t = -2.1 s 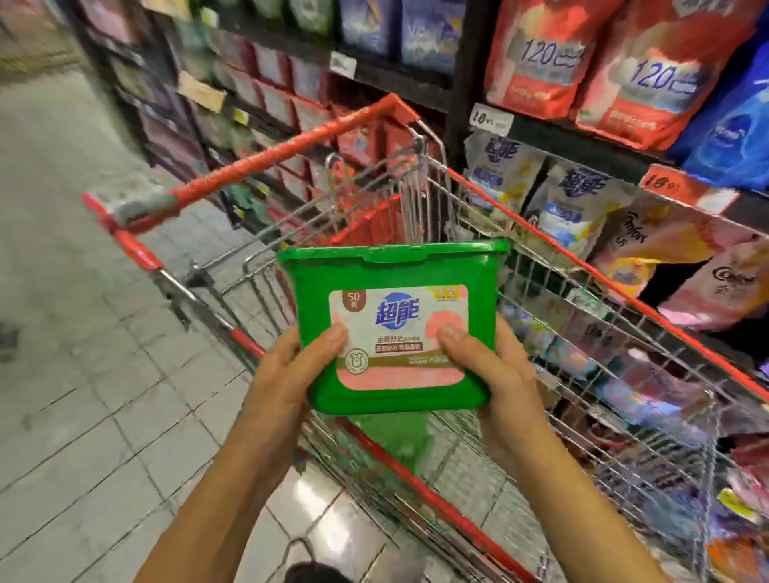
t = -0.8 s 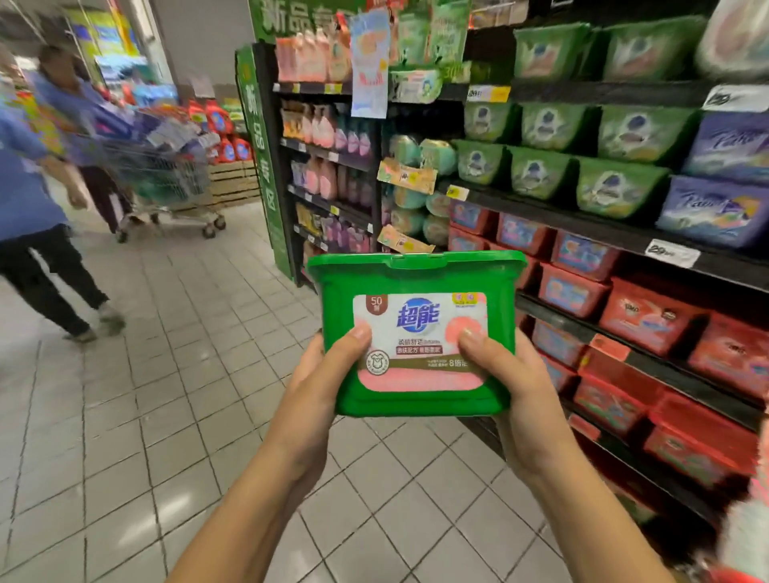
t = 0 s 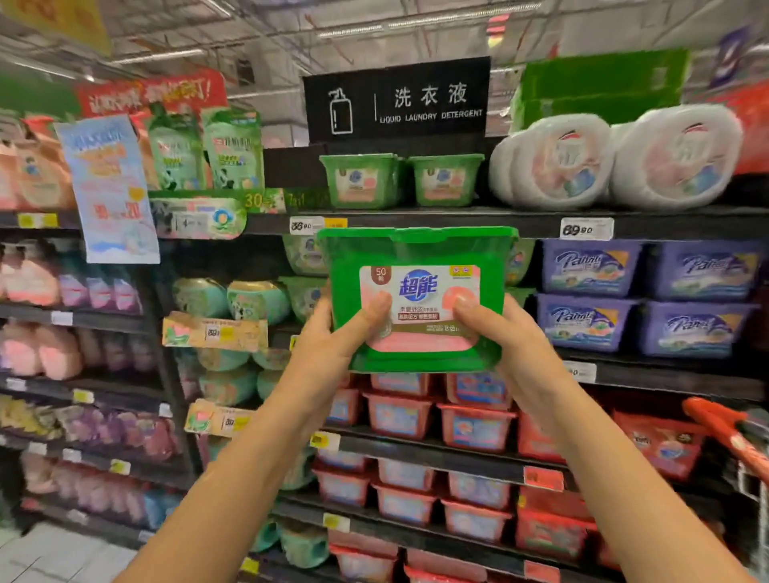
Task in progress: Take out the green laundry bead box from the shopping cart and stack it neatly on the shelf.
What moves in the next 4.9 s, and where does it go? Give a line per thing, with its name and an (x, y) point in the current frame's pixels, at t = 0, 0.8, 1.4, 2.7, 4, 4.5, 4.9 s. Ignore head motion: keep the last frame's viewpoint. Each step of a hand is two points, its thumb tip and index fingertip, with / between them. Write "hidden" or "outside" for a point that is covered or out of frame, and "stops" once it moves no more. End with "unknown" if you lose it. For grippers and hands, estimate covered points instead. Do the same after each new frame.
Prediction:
dark green laundry bead box: (417, 298) (433, 186) (439, 189) (415, 183) hidden hidden hidden
left hand: (388, 310)/(376, 292) (419, 191)/(411, 180) (429, 195)/(413, 184) (404, 204)/(408, 199) outside unknown
right hand: (455, 311)/(445, 290) (446, 192)/(449, 181) (450, 197)/(461, 185) (481, 195)/(477, 192) unknown

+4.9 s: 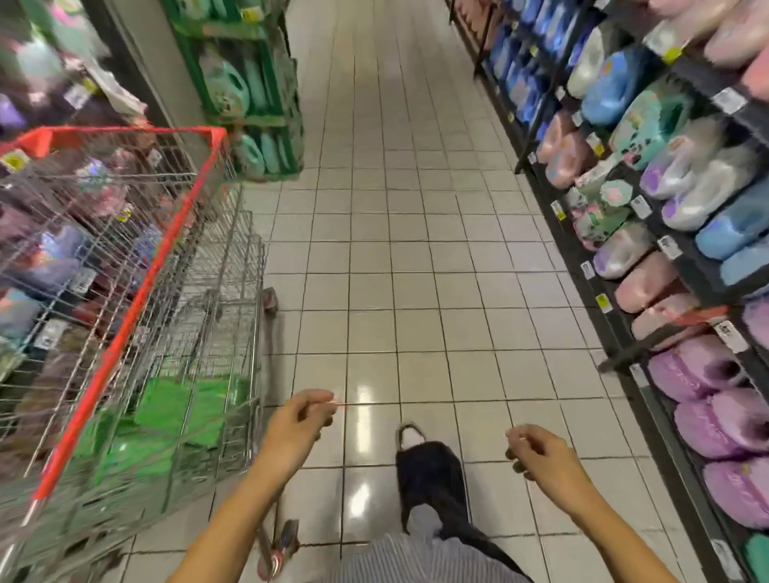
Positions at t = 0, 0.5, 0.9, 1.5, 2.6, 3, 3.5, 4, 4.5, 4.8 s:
light green laundry bead box: (162, 427) (162, 427) (162, 427) (163, 390) (54, 292) outside outside outside outside outside
left hand: (330, 401)/(334, 393) (131, 239)/(139, 219) outside (185, 379)/(152, 434) (39, 295)/(12, 302) outside outside outside outside outside
right hand: (504, 426)/(495, 434) (248, 164)/(236, 155) (31, 196)/(17, 197) (162, 368)/(137, 379) (47, 285)/(48, 295) outside outside outside outside outside

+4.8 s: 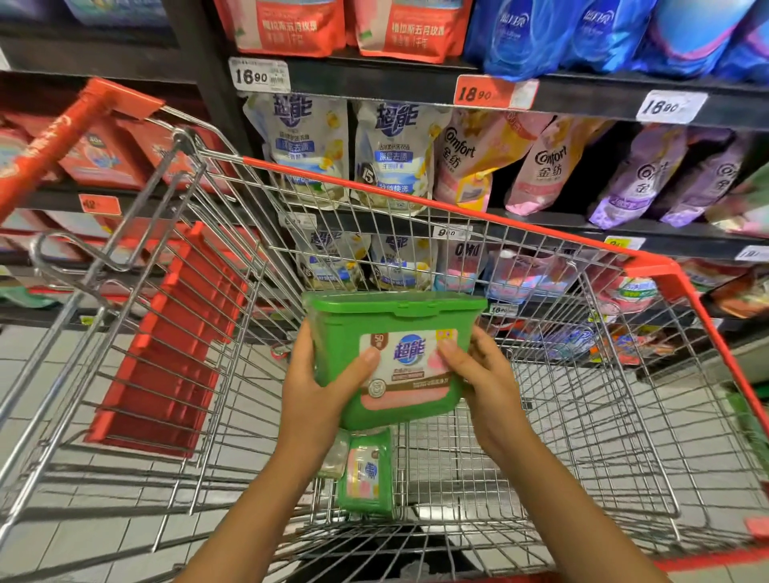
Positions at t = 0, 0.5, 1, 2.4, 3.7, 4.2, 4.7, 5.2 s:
light green laundry bead box: (394, 358) (330, 408) outside outside hidden outside outside outside
left hand: (374, 361)/(343, 314) (276, 430)/(258, 380) unknown
right hand: (438, 353)/(442, 324) (382, 377)/(383, 345) outside outside outside outside outside outside

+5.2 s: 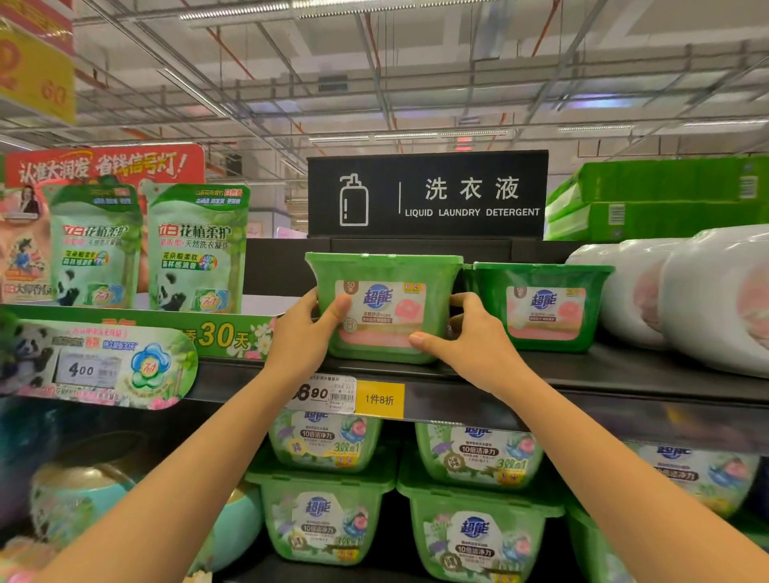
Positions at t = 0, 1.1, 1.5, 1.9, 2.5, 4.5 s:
left hand: (347, 294)/(346, 291) outside unknown

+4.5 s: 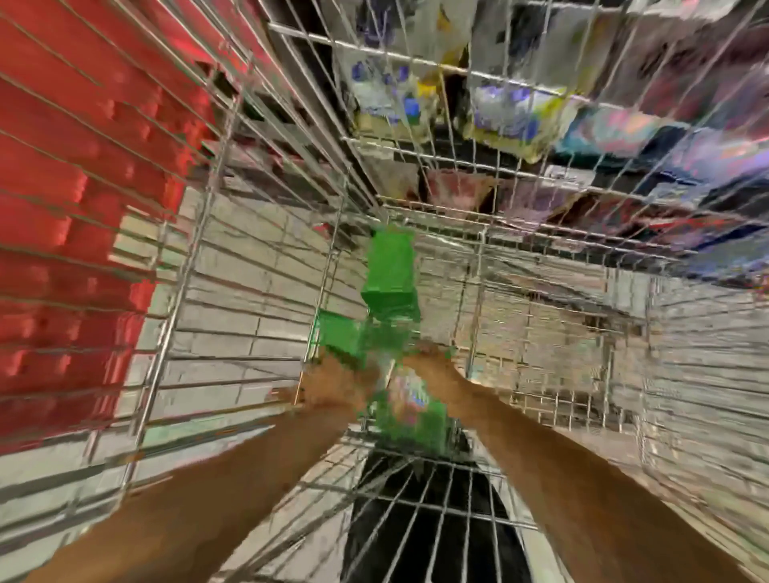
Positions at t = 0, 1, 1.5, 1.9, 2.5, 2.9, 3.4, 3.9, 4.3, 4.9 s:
light green laundry bead box: (354, 349) (437, 306) (642, 374) hidden hidden hidden hidden hidden hidden hidden
left hand: (337, 359)/(324, 357) (441, 318)/(401, 297) (497, 345)/(430, 275) unknown
right hand: (407, 359)/(400, 354) (503, 284)/(499, 296) outside/(597, 263) unknown

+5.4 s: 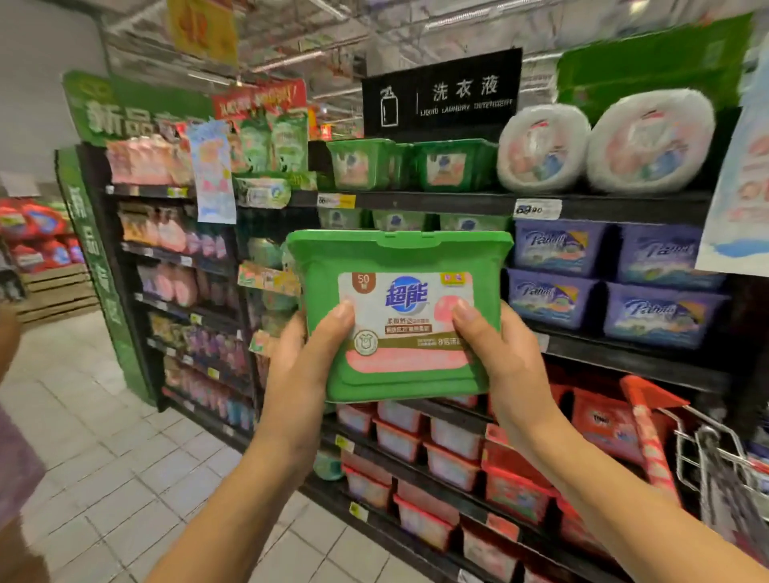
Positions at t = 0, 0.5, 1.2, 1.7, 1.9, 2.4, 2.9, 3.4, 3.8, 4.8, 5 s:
light green laundry bead box: (400, 315) (390, 214) (425, 159) (427, 166) (428, 166) (406, 167) hidden hidden hidden hidden hidden
left hand: (349, 315)/(357, 301) (360, 201)/(369, 207) (406, 158)/(410, 152) (409, 165)/(409, 157) (411, 165)/(410, 159) (405, 212)/(408, 205) (441, 482)/(445, 489) outside unknown
right hand: (454, 309)/(442, 297) (413, 208)/(426, 202) (437, 159)/(446, 151) (436, 165)/(449, 159) (438, 165)/(452, 160) (480, 213)/(474, 210) outside outside unknown

